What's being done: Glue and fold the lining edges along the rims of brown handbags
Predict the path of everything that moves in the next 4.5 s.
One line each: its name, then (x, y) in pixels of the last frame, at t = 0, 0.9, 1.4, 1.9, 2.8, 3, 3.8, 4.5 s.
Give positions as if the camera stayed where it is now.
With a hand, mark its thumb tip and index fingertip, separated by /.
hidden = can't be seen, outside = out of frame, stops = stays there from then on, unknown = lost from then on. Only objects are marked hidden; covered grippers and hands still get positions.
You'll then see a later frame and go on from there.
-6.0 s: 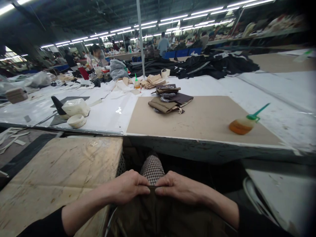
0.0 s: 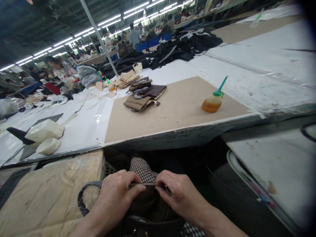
left hand: (141, 185)/(140, 188) (137, 188)/(141, 190) (144, 186)/(146, 191) (143, 188)/(146, 191) (145, 188)/(144, 191) (144, 187)/(144, 191) (145, 186)/(146, 189) (143, 184)/(146, 188)
right hand: (161, 186)/(159, 190) (156, 194)/(151, 197) (159, 193)/(155, 195) (160, 192)/(156, 195) (159, 195)/(157, 194) (158, 192)/(157, 191) stops

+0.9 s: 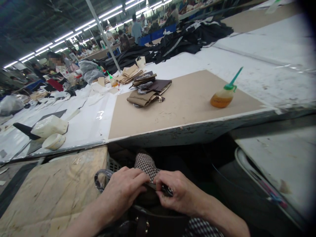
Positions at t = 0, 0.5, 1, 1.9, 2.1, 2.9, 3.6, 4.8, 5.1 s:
brown handbag with olive lining: (152, 214) (157, 213) (157, 214) (158, 214) (157, 213) (157, 213) (157, 209) (158, 209) (156, 212)
left hand: (143, 184)/(148, 186) (150, 183)/(152, 187) (150, 185)/(152, 188) (151, 185)/(151, 188) (151, 183)/(150, 187) (151, 182)/(153, 186) (149, 180)/(152, 184) (153, 182)/(157, 185) (147, 187)/(151, 183)
right hand: (163, 191)/(159, 193) (166, 189)/(162, 192) (167, 189)/(163, 192) (166, 192)/(164, 191) (165, 189)/(164, 188) (165, 186)/(163, 189) (166, 187)/(164, 188) (161, 187)/(156, 189) (156, 190)/(152, 193)

